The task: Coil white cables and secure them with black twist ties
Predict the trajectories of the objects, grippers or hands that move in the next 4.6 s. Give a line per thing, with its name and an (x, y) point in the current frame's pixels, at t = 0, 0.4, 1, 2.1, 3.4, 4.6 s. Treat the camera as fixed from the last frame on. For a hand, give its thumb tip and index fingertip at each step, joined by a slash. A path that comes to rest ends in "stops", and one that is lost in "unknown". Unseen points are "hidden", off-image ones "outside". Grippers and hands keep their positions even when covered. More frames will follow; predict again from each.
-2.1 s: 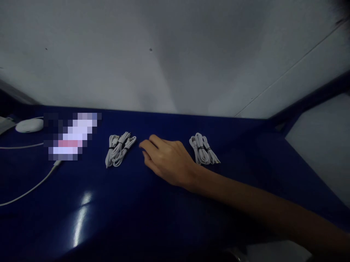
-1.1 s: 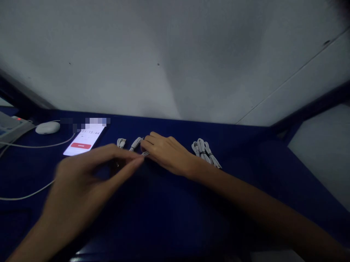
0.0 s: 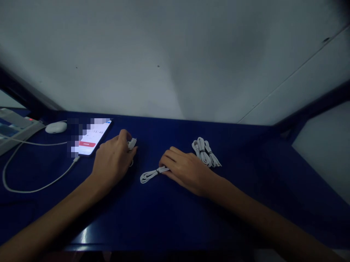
coiled white cable: (156, 172) (157, 173) (158, 173) (170, 154) (168, 166) (169, 163)
black twist tie: (158, 171) (158, 172) (159, 173) (170, 154) (171, 166) (172, 162)
left hand: (135, 146)/(131, 140) (137, 143)/(123, 135) (128, 140)/(123, 134) (173, 153)/(175, 152) (171, 163)/(176, 161) (168, 158)/(176, 153)
right hand: (164, 171)/(162, 167) (164, 172)/(163, 169) (166, 174)/(163, 170) (177, 152)/(173, 151) (175, 166)/(173, 167) (180, 162)/(179, 164)

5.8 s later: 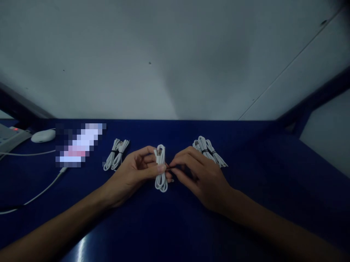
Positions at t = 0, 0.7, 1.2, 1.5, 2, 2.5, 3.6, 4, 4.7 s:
coiled white cable: (161, 168) (161, 167) (159, 164) (158, 164) (161, 164) (164, 161) (161, 164) (162, 161) (159, 162)
black twist tie: (167, 167) (170, 164) (169, 162) (169, 163) (171, 162) (173, 161) (169, 166) (170, 163) (169, 167)
left hand: (168, 168)/(166, 160) (164, 163)/(171, 156) (165, 162)/(168, 153) (164, 162)/(168, 153) (164, 160)/(170, 152) (166, 169)/(172, 158) (167, 165)/(171, 161) (168, 166)/(167, 160) (160, 167)/(162, 159)
right hand: (174, 169)/(170, 168) (176, 165)/(175, 172) (176, 163)/(173, 167) (177, 164)/(173, 168) (177, 159)/(175, 165) (174, 158)/(174, 166) (174, 166)/(174, 168) (171, 167)/(171, 161) (169, 170)/(172, 168)

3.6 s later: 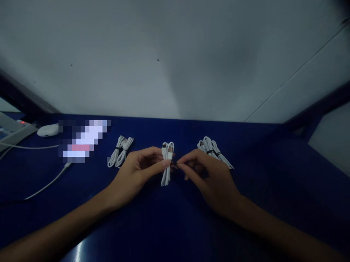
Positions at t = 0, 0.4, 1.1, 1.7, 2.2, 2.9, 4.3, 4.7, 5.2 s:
coiled white cable: (167, 162) (167, 159) (165, 160) (168, 157) (163, 154) (163, 158) (161, 158) (161, 158) (161, 161)
black twist tie: (174, 165) (176, 161) (174, 166) (174, 169) (175, 165) (181, 156) (174, 164) (176, 159) (177, 157)
left hand: (173, 164)/(176, 160) (173, 165)/(172, 159) (165, 165)/(167, 158) (168, 165)/(174, 155) (167, 160)/(170, 152) (167, 156)/(172, 150) (168, 158)/(166, 165) (167, 157)/(170, 147) (167, 160)/(172, 149)
right hand: (179, 165)/(179, 167) (177, 166)/(176, 160) (174, 169)/(177, 167) (177, 171)/(177, 175) (181, 164)/(179, 168) (187, 157)/(184, 157) (181, 165)/(179, 168) (184, 160)/(183, 161) (186, 154)/(185, 157)

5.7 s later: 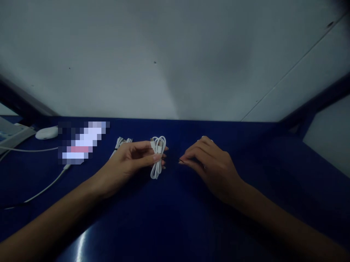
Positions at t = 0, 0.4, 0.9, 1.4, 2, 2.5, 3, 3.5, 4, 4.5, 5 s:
coiled white cable: (157, 156) (159, 156) (164, 162) (163, 160) (157, 152) (145, 139) (142, 152) (144, 156) (140, 153) (139, 153) (143, 157)
black twist tie: (178, 161) (169, 156) (169, 165) (170, 170) (170, 172) (166, 181) (170, 177) (171, 167) (168, 163) (170, 161) (171, 162)
left hand: (164, 155)/(168, 146) (164, 154)/(168, 145) (169, 163)/(174, 153) (167, 160)/(169, 151) (162, 151)/(161, 144) (149, 135)/(149, 129) (169, 160)/(162, 159) (168, 159)/(164, 165) (165, 155)/(163, 160) (161, 153)/(162, 162) (166, 159)/(163, 170)
right hand: (182, 159)/(184, 162) (182, 160)/(176, 156) (175, 166)/(174, 167) (176, 170)/(174, 174) (174, 171)/(174, 176) (171, 180)/(172, 186) (175, 178)/(176, 182) (181, 168)/(178, 172) (176, 166)/(175, 168) (179, 164)/(179, 167) (173, 172)/(172, 169)

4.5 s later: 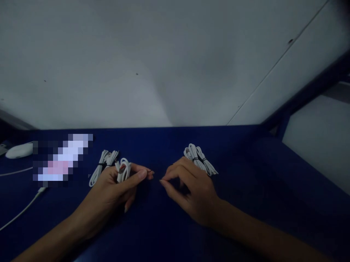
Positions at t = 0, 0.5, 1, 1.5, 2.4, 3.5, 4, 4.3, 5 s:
coiled white cable: (123, 171) (127, 176) (132, 186) (136, 189) (129, 182) (133, 179) (134, 178) (132, 179) (131, 178)
black twist tie: (156, 177) (157, 178) (159, 185) (159, 188) (155, 185) (159, 179) (159, 180) (160, 176) (163, 169)
left hand: (146, 169)/(149, 177) (151, 176)/(149, 187) (155, 185)/(153, 194) (154, 187)/(154, 192) (149, 175)/(142, 204) (155, 178)/(150, 198) (153, 179)/(141, 202) (153, 175)/(143, 199) (148, 169)/(157, 170)
right hand: (165, 180)/(165, 184) (158, 190)/(158, 186) (159, 177)/(162, 199) (156, 193)/(166, 208) (162, 190)/(167, 211) (163, 175)/(164, 201) (161, 178)/(164, 204) (163, 171)/(165, 194) (167, 165)/(166, 173)

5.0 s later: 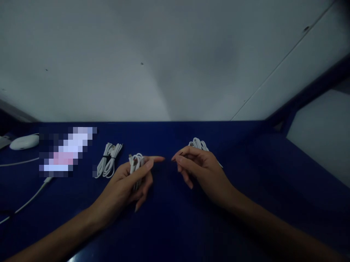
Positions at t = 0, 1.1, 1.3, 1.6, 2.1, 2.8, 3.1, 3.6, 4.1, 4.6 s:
black twist tie: (170, 160) (166, 176) (167, 176) (170, 173) (176, 163) (175, 162) (170, 169) (169, 168) (200, 133) hidden
left hand: (154, 159)/(162, 162) (163, 169)/(162, 172) (163, 169)/(163, 172) (162, 168)/(164, 172) (161, 169)/(163, 172) (161, 168)/(163, 172) (162, 168)/(163, 171) (157, 166)/(159, 170) (157, 164)/(159, 161) (158, 164)/(159, 161)
right hand: (173, 156)/(172, 164) (162, 181)/(171, 179) (162, 181)/(173, 179) (174, 176)/(175, 178) (173, 172)/(173, 167) (174, 171)/(172, 158) (175, 172)/(167, 167) (176, 173)/(168, 171) (197, 135)/(204, 132) (189, 149)/(200, 140)

